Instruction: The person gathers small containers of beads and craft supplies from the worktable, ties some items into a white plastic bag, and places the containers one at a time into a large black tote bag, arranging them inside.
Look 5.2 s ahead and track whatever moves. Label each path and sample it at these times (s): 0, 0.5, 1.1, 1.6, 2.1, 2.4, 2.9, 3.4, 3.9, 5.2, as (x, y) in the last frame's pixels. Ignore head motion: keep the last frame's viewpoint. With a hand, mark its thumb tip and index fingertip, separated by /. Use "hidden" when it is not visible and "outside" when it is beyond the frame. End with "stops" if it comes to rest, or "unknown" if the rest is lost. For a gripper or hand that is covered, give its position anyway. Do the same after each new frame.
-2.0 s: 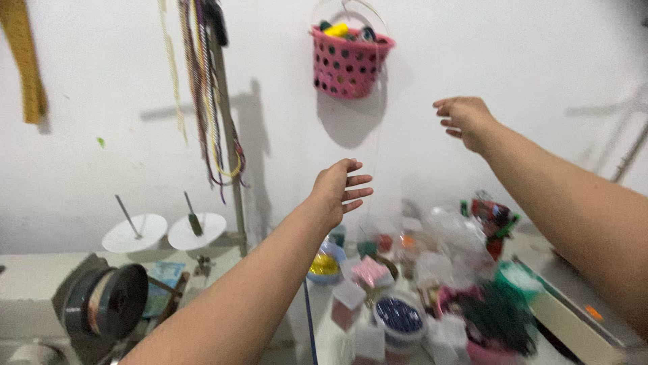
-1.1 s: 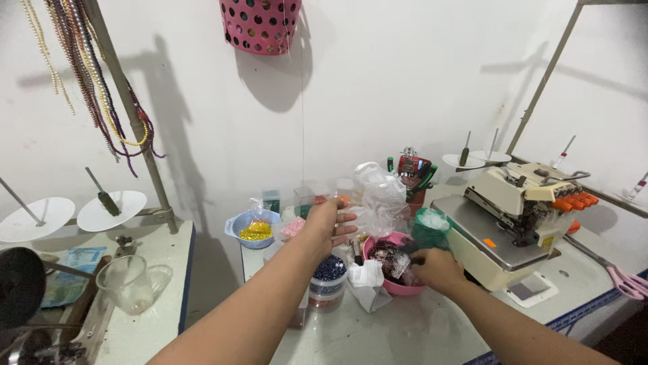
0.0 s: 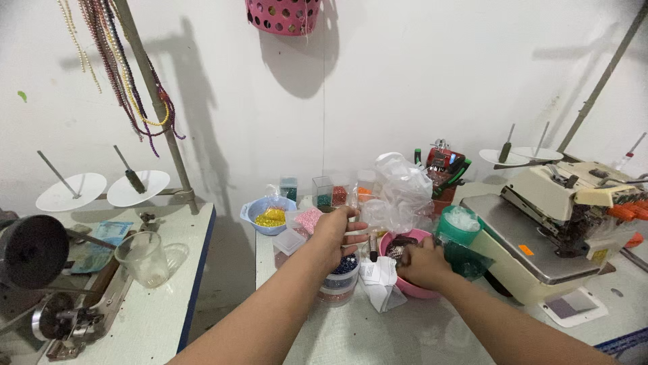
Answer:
dark green mesh fabric: (468, 261) (468, 261) (468, 261) (468, 261) (468, 261) (468, 277) (444, 247) (408, 279) (414, 301) (455, 257)
olive green thread spool: hidden (401, 219) (366, 140) (322, 141) (331, 160) (334, 178) (335, 185) (346, 190) (374, 202) hidden
left hand: (351, 213)/(360, 215) (380, 219)/(384, 212) (376, 146)/(378, 153) (333, 140)/(337, 147) (341, 162)/(346, 166) (346, 181)/(352, 184) (349, 185)/(358, 192) (361, 189)/(368, 194) (386, 201)/(391, 207) (401, 260)/(381, 252)
right hand: (399, 272)/(408, 264) (404, 210)/(404, 215) (395, 230)/(383, 232) (410, 263)/(408, 273) (436, 252)/(468, 236) (456, 274)/(468, 282) (452, 226)/(471, 225) (427, 271)/(440, 263) (403, 298)/(414, 301) (452, 193)/(443, 193)

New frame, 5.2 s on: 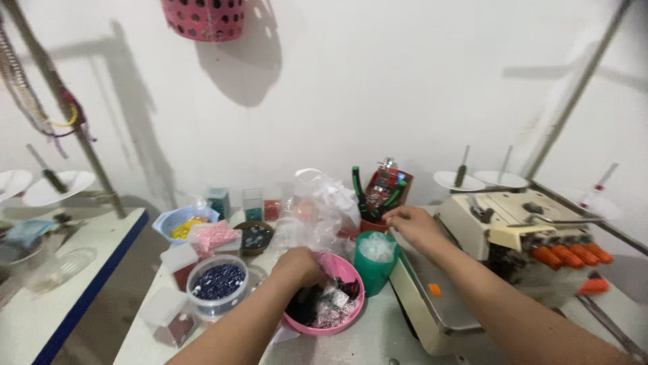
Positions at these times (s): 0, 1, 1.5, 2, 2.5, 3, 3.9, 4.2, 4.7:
white plastic bag: (322, 195) (361, 180) (360, 160) (289, 159) (256, 185) (250, 195) (265, 216) (262, 207) (273, 198)
left hand: (324, 287)/(311, 275) (317, 266)/(323, 259) (289, 202)/(288, 198) (250, 197)/(283, 196) (213, 205)/(239, 186) (207, 225)/(246, 200) (238, 222)/(257, 211) (236, 215)/(259, 207) (220, 222)/(247, 210)
right hand: (391, 220)/(386, 219) (382, 170)/(376, 168) (373, 139)/(368, 138) (325, 120)/(309, 138) (352, 107)/(330, 115) (275, 195)/(280, 167) (275, 228)/(276, 215) (272, 229)/(271, 197) (294, 180)/(284, 176)

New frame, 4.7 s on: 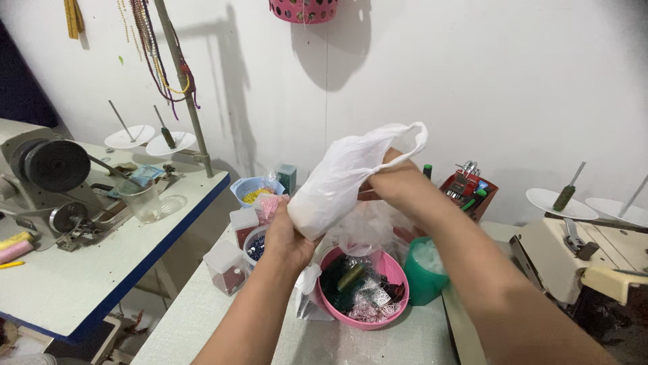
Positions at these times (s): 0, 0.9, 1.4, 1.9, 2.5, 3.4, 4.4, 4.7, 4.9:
white plastic bag: (334, 182) (337, 195) (325, 184) (323, 187) (254, 151) (291, 196) (181, 213) (184, 215) (165, 209)
small white crumpled scrap: hidden hidden (459, 171) (437, 222) hidden hidden (436, 226) hidden hidden
clear crumpled plastic bag: (367, 227) (367, 227) (367, 227) (367, 227) (367, 227) (367, 227) (347, 225) (372, 228) (374, 228)
left hand: (281, 198)/(307, 192) (301, 199)/(322, 198) (292, 202)/(309, 198) (293, 203)/(310, 198) (233, 188)/(251, 177) (249, 226)/(268, 210) (150, 259)/(167, 232) (151, 261)/(168, 235) (137, 262)/(154, 235)
right hand: (356, 169)/(347, 164) (363, 187)/(367, 176) (459, 161)/(459, 170) (444, 215)/(439, 207) (439, 217)/(441, 217) (362, 172)/(351, 172) (340, 220)/(342, 206) (374, 212)/(399, 227) (370, 213)/(406, 228)

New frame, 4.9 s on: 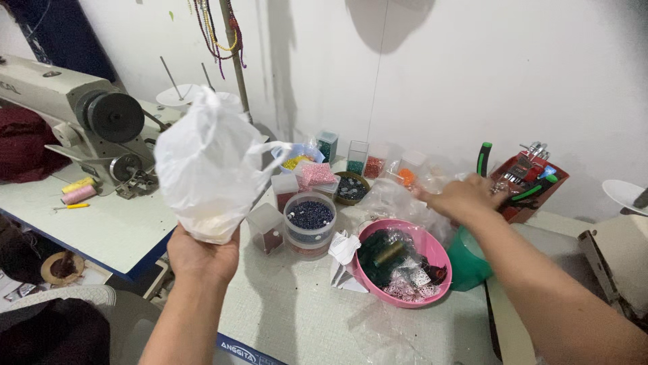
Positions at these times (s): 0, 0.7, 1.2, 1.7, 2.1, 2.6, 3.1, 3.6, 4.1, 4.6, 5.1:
white plastic bag: (211, 168) (203, 174) (208, 178) (207, 181) (213, 184) (217, 185) (214, 184) (184, 179) (196, 181) (275, 173) (286, 161)
clear crumpled plastic bag: (415, 208) (441, 209) (440, 214) (455, 207) (462, 199) (453, 218) (459, 208) (448, 228) (496, 214) stops
left hand: (184, 216)/(199, 192) (180, 222)/(194, 198) (183, 231)/(199, 212) (183, 231)/(199, 206) (188, 232)/(203, 206) (190, 234)/(206, 208) (189, 234)/(205, 209) (163, 233)/(178, 206) (171, 228)/(188, 203) (248, 211)/(267, 191) (272, 200)/(294, 191)
right hand: (414, 192)/(452, 211) (461, 201)/(449, 184) (432, 236)/(441, 227) (466, 190)/(472, 191) (474, 177)/(479, 182) (459, 213)/(458, 200) (473, 188)/(475, 186) (442, 218)/(427, 213) (397, 174)/(419, 172) (299, 228)/(290, 172) (298, 169)/(295, 155)

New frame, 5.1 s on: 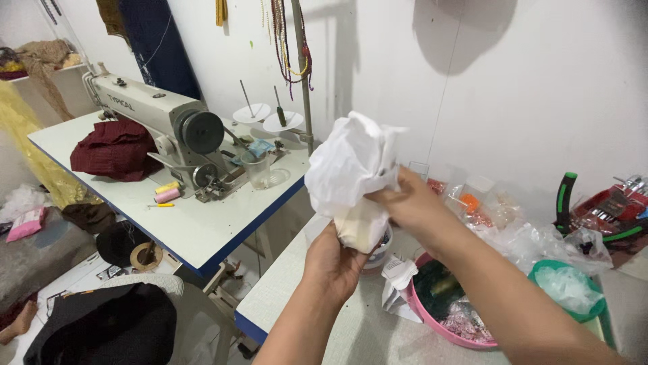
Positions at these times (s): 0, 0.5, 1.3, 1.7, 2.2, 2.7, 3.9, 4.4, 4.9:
white plastic bag: (352, 180) (363, 174) (370, 197) (393, 224) (415, 254) (453, 200) (459, 188) (449, 182) (442, 183)
left hand: (336, 217)/(356, 210) (320, 202)/(355, 199) (351, 197)/(381, 211) (393, 216)/(404, 226) (413, 229)/(425, 236) (422, 189)/(434, 183) (430, 183)/(433, 170) (433, 160)/(435, 168) (422, 161)/(437, 157)
right hand: (365, 189)/(361, 176) (367, 161)/(361, 147) (386, 136)/(366, 142) (407, 223)/(393, 145) (439, 236)/(421, 228) (478, 161)/(431, 180) (477, 171)/(459, 182) (443, 191)/(449, 184) (448, 205)/(451, 211)

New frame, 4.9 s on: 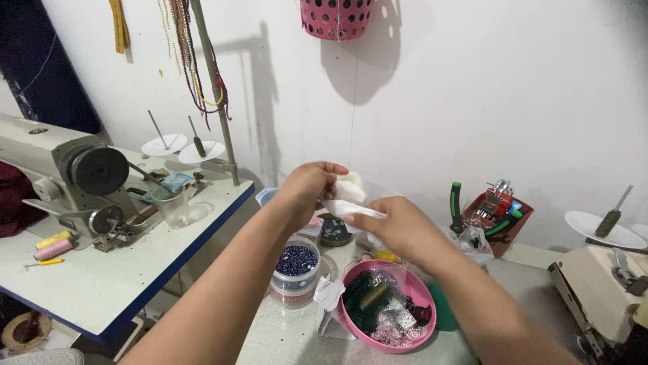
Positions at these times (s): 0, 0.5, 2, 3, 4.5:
white plastic bag: (349, 197) (378, 207) (393, 195) (381, 194) (389, 177)
left hand: (332, 179)/(345, 173) (363, 198)/(370, 187) (386, 206)/(396, 175) (372, 193)/(370, 176) (390, 154)/(386, 163)
right hand: (353, 217)/(360, 221) (383, 186)/(374, 188) (391, 197)/(396, 186) (384, 195)/(383, 182) (409, 139)/(380, 148)

